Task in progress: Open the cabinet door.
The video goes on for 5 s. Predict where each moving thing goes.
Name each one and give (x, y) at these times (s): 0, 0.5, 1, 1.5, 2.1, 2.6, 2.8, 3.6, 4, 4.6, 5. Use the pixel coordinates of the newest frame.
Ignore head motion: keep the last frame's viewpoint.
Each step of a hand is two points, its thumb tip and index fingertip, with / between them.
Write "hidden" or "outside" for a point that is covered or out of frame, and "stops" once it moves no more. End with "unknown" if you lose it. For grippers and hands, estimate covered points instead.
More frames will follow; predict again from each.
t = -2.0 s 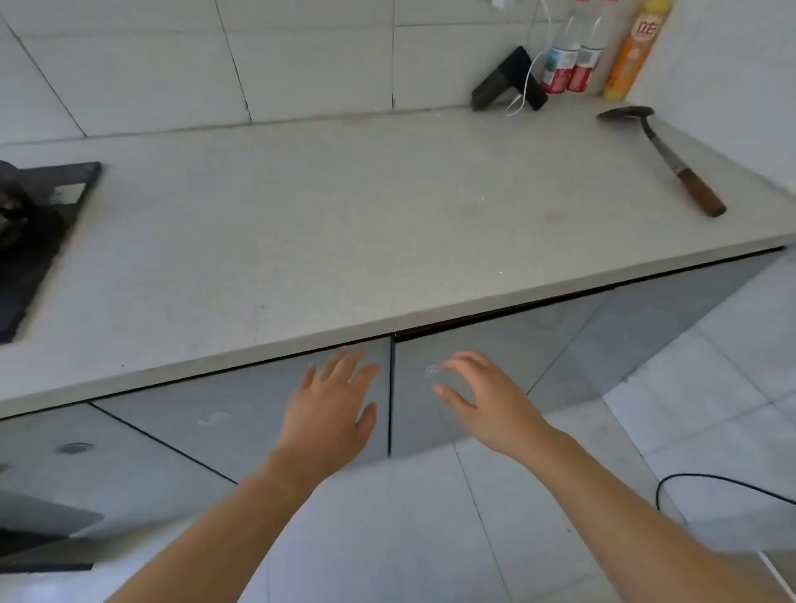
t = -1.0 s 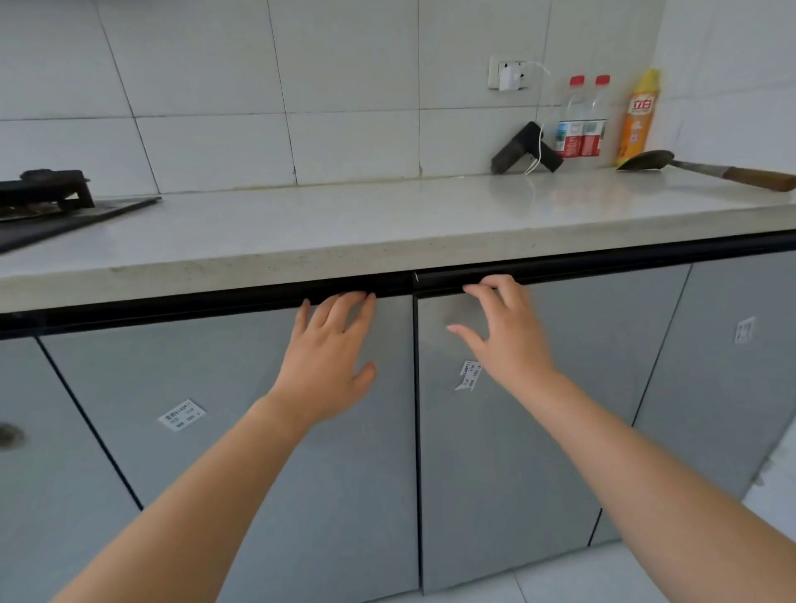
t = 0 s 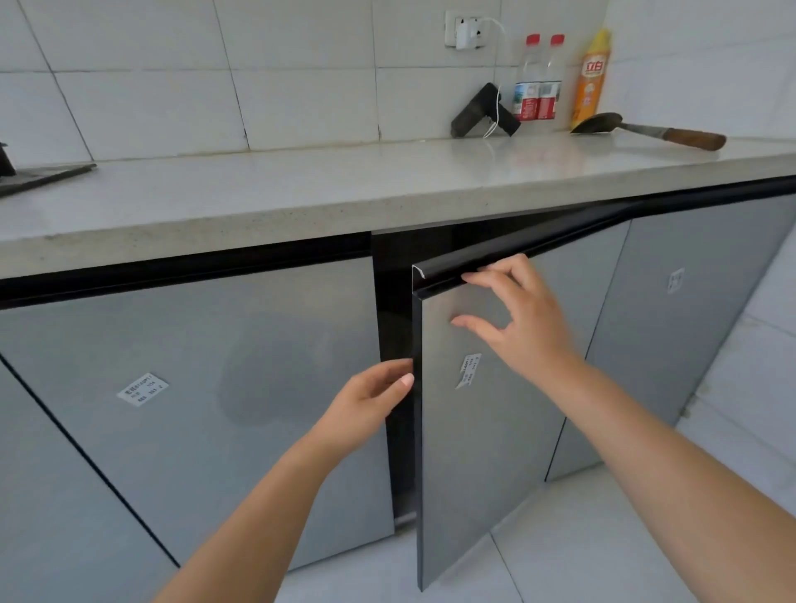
grey cabinet door with black trim: (504, 392) (520, 409) (559, 426) (693, 466) outside outside outside (647, 356) stops
grey cabinet door with black trim: (230, 410) (230, 410) (230, 410) (230, 410) (230, 410) (230, 410) (230, 410) (230, 410) (230, 410) (230, 410) (249, 418)
left hand: (410, 377)/(419, 360) (434, 389)/(446, 370) (503, 435)/(507, 435) (646, 503)/(630, 489) outside outside outside (594, 390)/(613, 359) (393, 360)/(400, 321) (272, 329)/(275, 283) (248, 295)/(244, 248)
right hand: (454, 317)/(468, 277) (502, 286)/(520, 253) (558, 301)/(560, 263) (712, 334)/(711, 304) outside outside outside (795, 317)/(795, 282) (488, 335)/(485, 309) (354, 281)/(376, 262) (360, 287)/(363, 277)

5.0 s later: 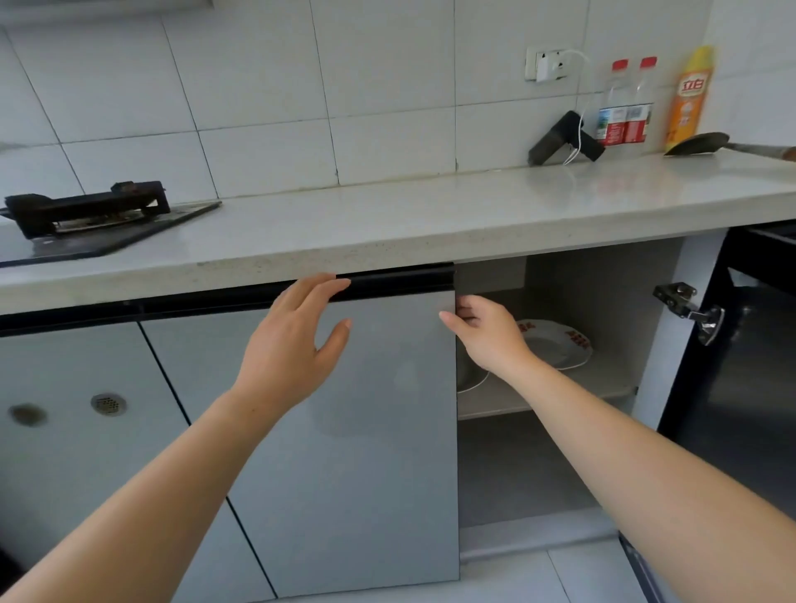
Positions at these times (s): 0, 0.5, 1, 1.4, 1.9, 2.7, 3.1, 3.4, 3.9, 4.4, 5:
grey cabinet door with black trim: (330, 429) (347, 443) (365, 443) (372, 449) (350, 489) (275, 562) (249, 588) (209, 568) (143, 583) (109, 602) outside
left hand: (346, 318)/(345, 278) (354, 294)/(355, 282) (362, 296)/(358, 285) (371, 300)/(355, 293) (349, 335)/(344, 319) (203, 435)/(227, 385) (106, 478)/(155, 416) (3, 535)/(83, 439) outside outside outside/(8, 440)
right hand: (440, 314)/(442, 305) (452, 343)/(451, 332) (452, 349)/(443, 339) (453, 363)/(450, 347) (443, 419)/(431, 393) outside/(296, 580) outside outside/(156, 533) outside outside (160, 567)/(176, 479)

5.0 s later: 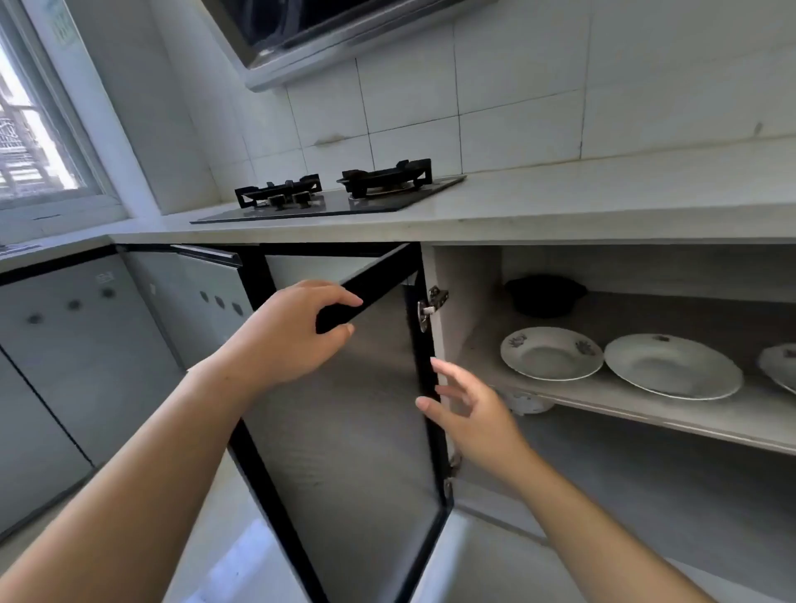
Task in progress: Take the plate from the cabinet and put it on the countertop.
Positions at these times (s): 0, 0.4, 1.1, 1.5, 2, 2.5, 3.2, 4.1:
grey cabinet door with black trim: (348, 435) (358, 373) stops
white plate with pink and blue flowers: (551, 353) (551, 353) (551, 353) (551, 353) (544, 353) (546, 359) (545, 363) (543, 377)
left hand: (352, 324)/(366, 298) (514, 370)/(525, 347) (508, 360)/(512, 344) (521, 372)/(522, 360) (525, 379)/(525, 377) (530, 384)/(527, 386) (527, 382)/(526, 383) (504, 373)/(509, 363)
right hand: (416, 399)/(427, 355) (600, 409)/(603, 376) (559, 373)/(565, 360) (556, 378)/(558, 365) (559, 385)/(556, 380) (563, 394)/(558, 391) (563, 382)/(566, 372) (585, 382)/(596, 368)

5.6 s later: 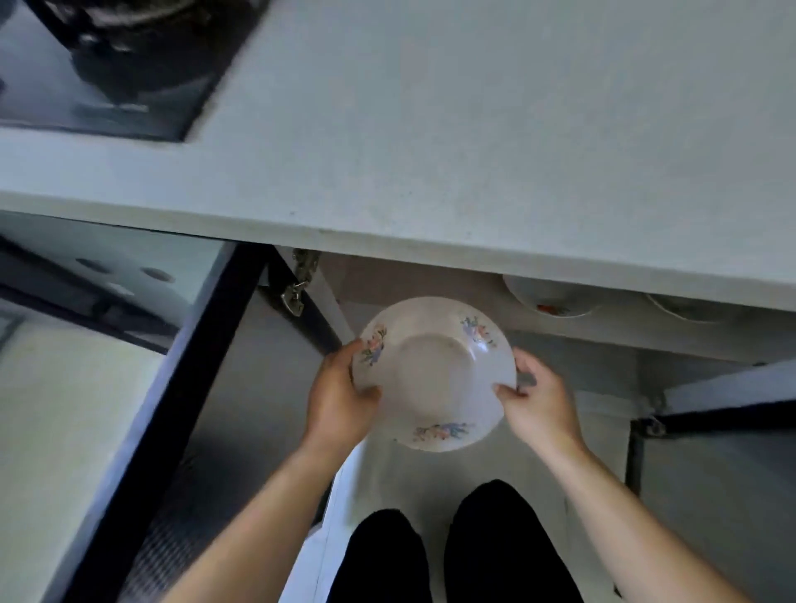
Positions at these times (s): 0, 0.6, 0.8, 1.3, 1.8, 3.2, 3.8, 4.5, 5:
white plate with pink and blue flowers: (433, 373) (416, 393) (409, 307) hidden hidden hidden hidden hidden hidden
left hand: (376, 388)/(382, 347) (227, 490)/(200, 320) (95, 468)/(51, 197) unknown
right hand: (497, 386)/(500, 350) (656, 412)/(636, 268) unknown

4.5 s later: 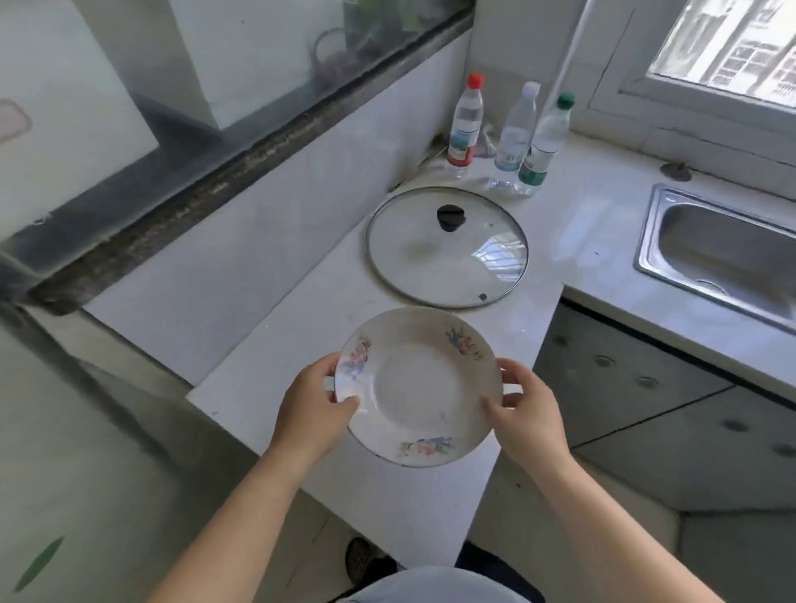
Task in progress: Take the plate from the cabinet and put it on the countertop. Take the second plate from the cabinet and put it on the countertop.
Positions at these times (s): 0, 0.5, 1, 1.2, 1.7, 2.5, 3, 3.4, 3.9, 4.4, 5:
white plate with pink and blue flowers: (418, 387) (355, 365) (334, 336) (329, 326) (325, 323) (323, 325) (323, 325) (323, 325) hidden hidden hidden
left hand: (356, 399)/(364, 362) (315, 398)/(313, 372) (301, 373)/(300, 359) (299, 359)/(295, 341) (294, 351)/(283, 331) (328, 378)/(291, 362) (259, 539)/(218, 528) outside unknown
right hand: (487, 393)/(487, 360) (411, 345)/(392, 322) (377, 311)/(357, 292) (372, 302)/(353, 285) (366, 301)/(353, 282) (369, 338)/(359, 323) (315, 486)/(293, 466) outside unknown

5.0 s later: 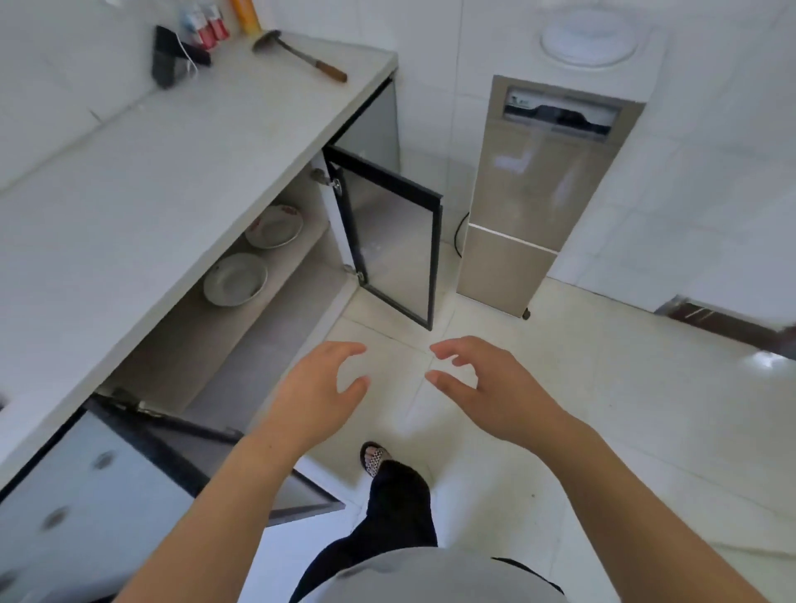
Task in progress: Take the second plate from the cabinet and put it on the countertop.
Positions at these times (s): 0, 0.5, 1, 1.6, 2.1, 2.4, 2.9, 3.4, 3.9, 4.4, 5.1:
round white plate with orange flowers: (235, 280) (235, 280) (235, 280) (235, 280) (235, 280) (235, 280) (240, 280) (246, 280) (254, 280) (261, 280) (261, 287)
left hand: (369, 371)/(367, 339) (288, 221)/(286, 203) (226, 214)/(213, 206) (240, 235)/(223, 234) (249, 283)/(238, 279) (250, 304)/(238, 301) (256, 313)/(247, 319) (257, 315)/(248, 320) (256, 319)/(246, 318) (252, 312)/(238, 313) (253, 309)/(240, 302)
right hand: (428, 369)/(426, 345) (339, 204)/(342, 195) (272, 177)/(264, 175) (259, 206)/(251, 211) (264, 266)/(259, 265) (267, 287)/(261, 283) (265, 289)/(261, 287) (269, 289)/(266, 287) (278, 291)/(274, 288) (279, 279)/(273, 275) (281, 276)/(271, 262)

